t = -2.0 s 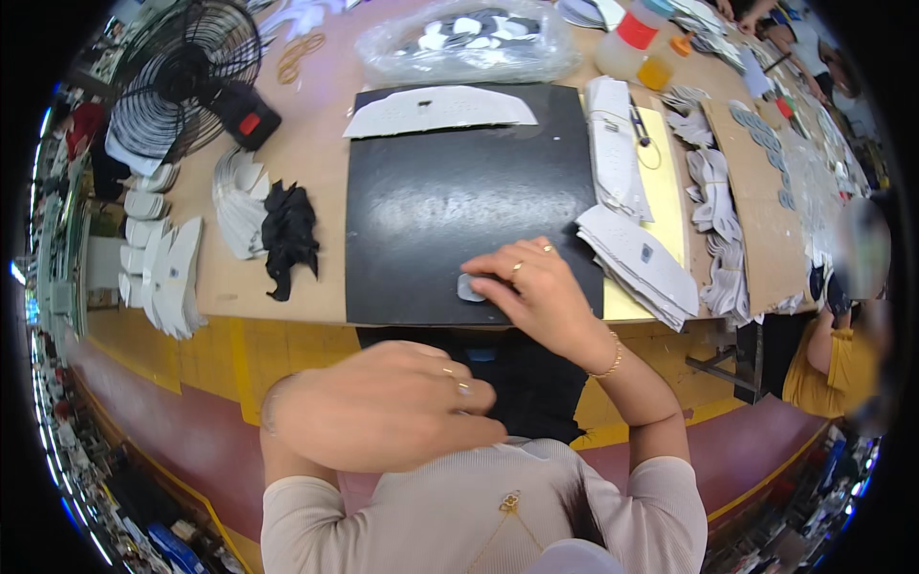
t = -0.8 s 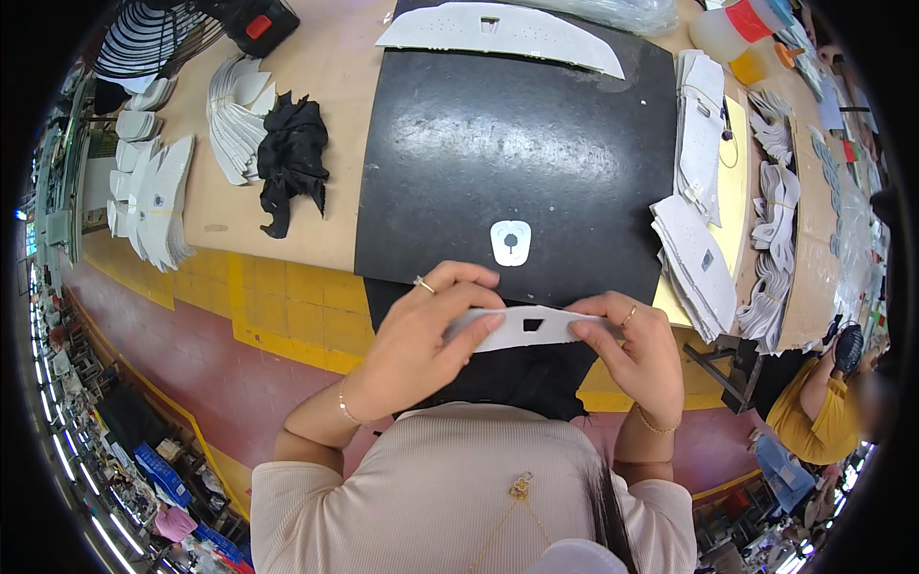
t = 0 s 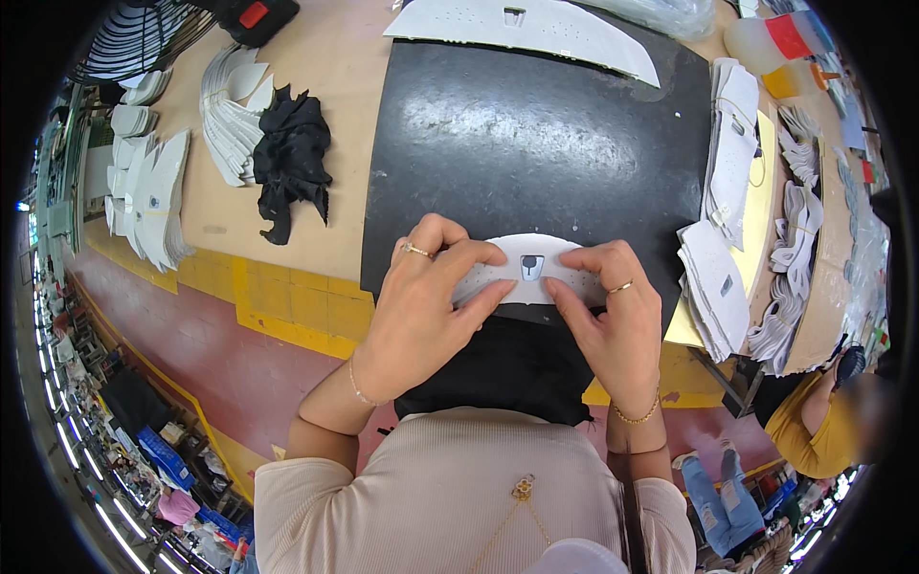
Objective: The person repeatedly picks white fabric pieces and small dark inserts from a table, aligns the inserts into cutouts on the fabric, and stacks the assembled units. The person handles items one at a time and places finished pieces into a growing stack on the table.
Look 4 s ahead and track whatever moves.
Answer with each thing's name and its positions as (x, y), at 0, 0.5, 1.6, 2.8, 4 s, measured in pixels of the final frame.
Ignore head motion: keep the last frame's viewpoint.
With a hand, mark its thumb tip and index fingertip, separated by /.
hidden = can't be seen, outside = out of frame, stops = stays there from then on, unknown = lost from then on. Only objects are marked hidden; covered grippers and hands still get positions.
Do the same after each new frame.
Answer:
left hand: (501, 290)/(493, 260) (501, 288)/(495, 260) (498, 285)/(493, 256) (489, 281)/(490, 251) (460, 261)/(491, 227)
right hand: (552, 280)/(570, 260) (550, 280)/(569, 264) (549, 278)/(566, 263) (554, 288)/(544, 255) (548, 276)/(560, 243)

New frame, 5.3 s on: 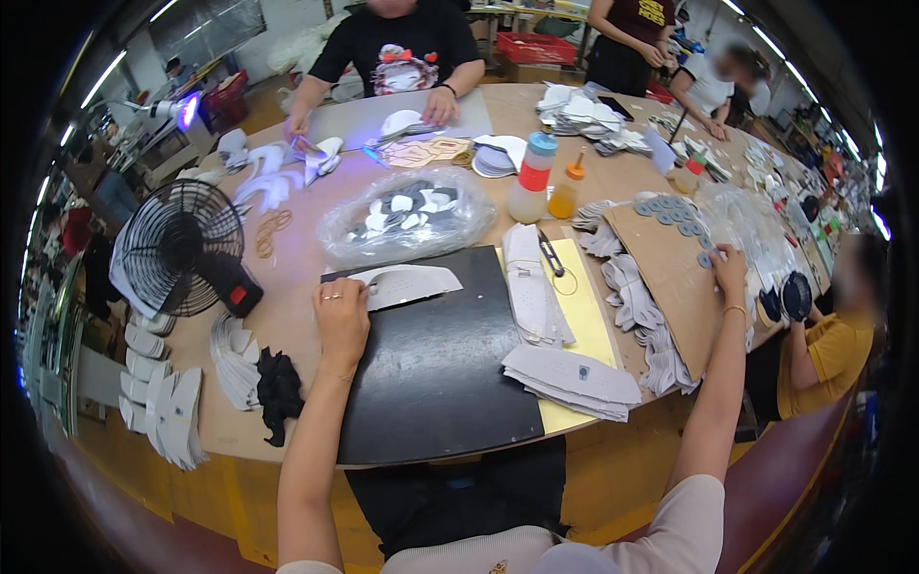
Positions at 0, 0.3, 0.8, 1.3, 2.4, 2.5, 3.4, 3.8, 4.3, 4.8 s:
white fabric piece with cutout: (395, 284) (372, 302) (462, 525) (448, 477) (448, 470) (439, 470) (431, 437) stops
small gray insert: (717, 255) (725, 231) (426, 427) stops
left hand: (365, 289)/(363, 287) (352, 313)/(356, 301) (438, 533)/(453, 520) (432, 478)/(431, 474) (427, 475)/(424, 468) (419, 471)/(417, 462) (422, 449)/(422, 431) stops
right hand: (716, 252)/(721, 245) (725, 232)/(724, 223) (437, 420)/(427, 406) (479, 475)/(477, 467) (488, 460)/(477, 450) (485, 463)/(470, 456) (455, 444)/(460, 434) stops

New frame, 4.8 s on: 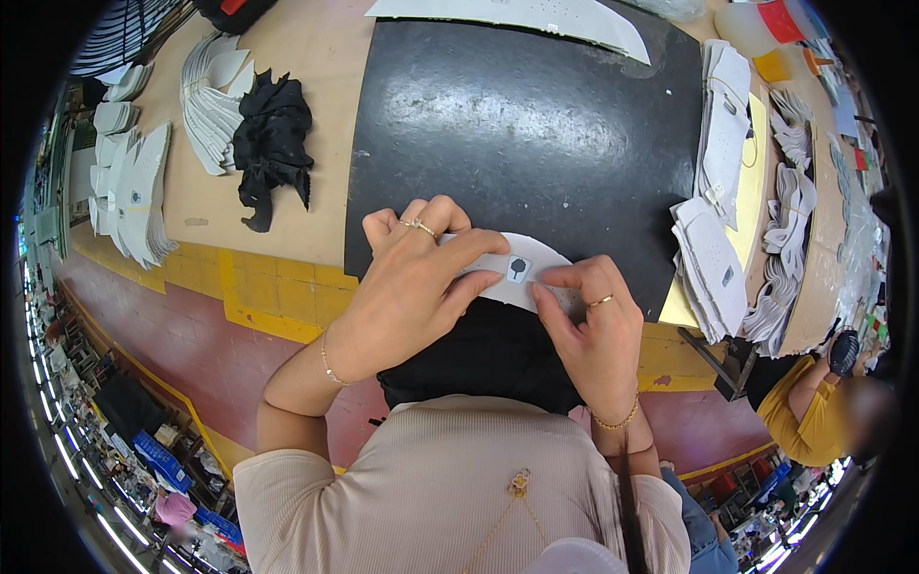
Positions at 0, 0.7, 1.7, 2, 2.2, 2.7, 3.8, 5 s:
white fabric piece with cutout: (514, 270) (513, 268) (509, 261) (507, 252) (504, 255) (492, 272) (710, 261) (710, 261)
small gray insert: (517, 268) (517, 268) (514, 265) (514, 263) (513, 263) (511, 281) (721, 264) (721, 264)
white fabric piece with cutout: (508, 7) (508, 7) (508, 7) (508, 7) (508, 7) (520, 6) (537, 290) (576, 423)
small gray insert: hidden hidden hidden hidden hidden hidden (826, 233) (539, 244)
left hand: (486, 278)/(497, 253) (486, 277)/(497, 253) (473, 302)/(487, 258) (481, 288)/(490, 253) (457, 270)/(475, 248) outside (370, 258)/(403, 238) (523, 437)/(544, 433)
right hand: (537, 287)/(553, 278) (538, 286)/(548, 273) (552, 297)/(540, 263) (540, 307)/(530, 262) (535, 293)/(526, 244) (540, 293)/(546, 276) (827, 229)/(827, 233) (550, 229)/(553, 217)

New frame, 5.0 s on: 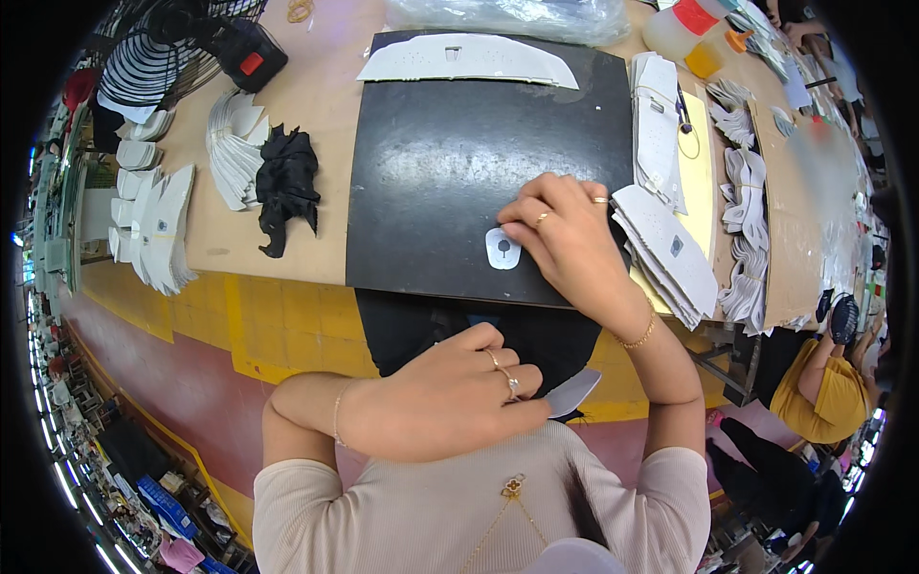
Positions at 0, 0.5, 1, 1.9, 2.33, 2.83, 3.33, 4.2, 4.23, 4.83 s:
white fabric piece with cutout: (553, 397) (506, 311) (508, 263) (508, 263) (508, 263) (508, 264) (503, 261) (485, 244) stops
left hand: (506, 416)/(525, 410) (464, 294)/(473, 282) (483, 279)/(481, 254) unknown
right hand: (512, 236)/(513, 226) (544, 309)/(546, 295) (528, 271)/(538, 249) (527, 270)/(538, 248) (527, 269)/(538, 247) (527, 267)/(537, 246) (523, 266)/(528, 246) (509, 277)/(500, 239) (508, 280)/(499, 240) (515, 291)/(511, 248)

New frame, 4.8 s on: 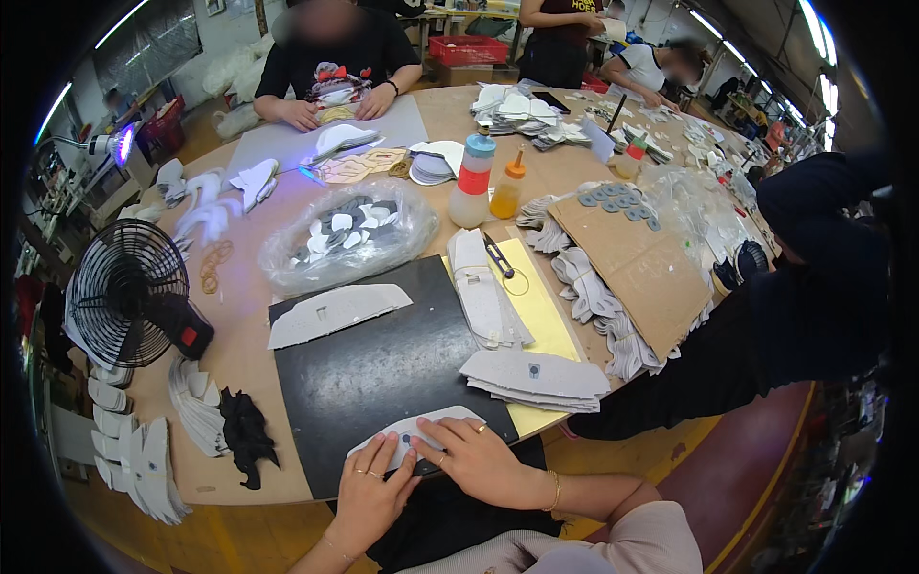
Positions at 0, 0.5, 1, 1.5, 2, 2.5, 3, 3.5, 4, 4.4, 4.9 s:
white fabric piece with cutout: (406, 439) (404, 436) (403, 457) (533, 373) stops
small gray insert: (406, 439) (405, 436) (467, 407) (534, 370) stops
white fabric piece with cutout: (333, 311) (333, 311) (333, 311) (333, 311) (333, 311) (331, 308) (334, 316) (337, 324) (350, 372) stops
small gray insert: hidden hidden hidden hidden (651, 227) (648, 225) (664, 217) (585, 267) (405, 448) stops
stack of white fabric pieces: (336, 314) (336, 314) (336, 314) (336, 314) (336, 314) (334, 312) (336, 318) (339, 328) (353, 373) stops
left hand: (414, 481)/(412, 455) (414, 481)/(408, 456) (343, 412)/(332, 385) (343, 359)/(333, 329) (343, 317)/(321, 296) (344, 317)/(320, 295) (349, 325)/(323, 303) (355, 337)/(328, 315) (369, 382)/(344, 354) (364, 385)/(340, 356) (352, 398)/(353, 389)
right hand: (438, 462)/(418, 434) (421, 446)/(412, 411) (435, 450)/(432, 442) (583, 329)/(582, 318) (655, 226)/(656, 220) (651, 229)/(654, 225) (665, 222)/(667, 219) (595, 279)/(595, 271) (409, 441)/(398, 431) (407, 433)/(397, 420) (401, 410)/(387, 378)

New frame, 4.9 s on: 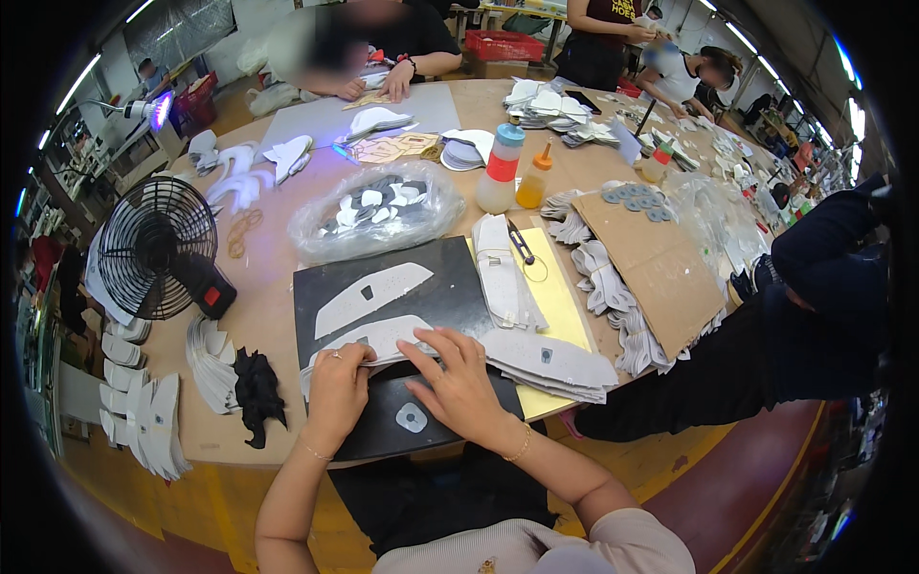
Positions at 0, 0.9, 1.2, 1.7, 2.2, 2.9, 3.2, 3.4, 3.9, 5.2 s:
white fabric piece with cutout: (366, 344) (369, 353) (372, 369) (377, 409) (423, 474) (434, 462) (441, 456) (441, 456) (423, 428) (420, 418)
left hand: (366, 367)/(368, 358) (363, 387)/(363, 368) (356, 388)/(356, 369) (338, 412)/(341, 399) (412, 490)/(413, 481) (420, 479)/(414, 477) (429, 473)/(420, 474) (428, 472)/(418, 473) (407, 443)/(405, 433) (419, 439)/(406, 426)
right hand: (413, 381)/(403, 347) (403, 375)/(387, 357) (421, 377)/(402, 360) (435, 411)/(421, 395) (462, 469)/(450, 459) (476, 462)/(477, 454) (478, 461)/(485, 451) (478, 457)/(483, 448) (466, 428)/(459, 416) (448, 427)/(453, 410)

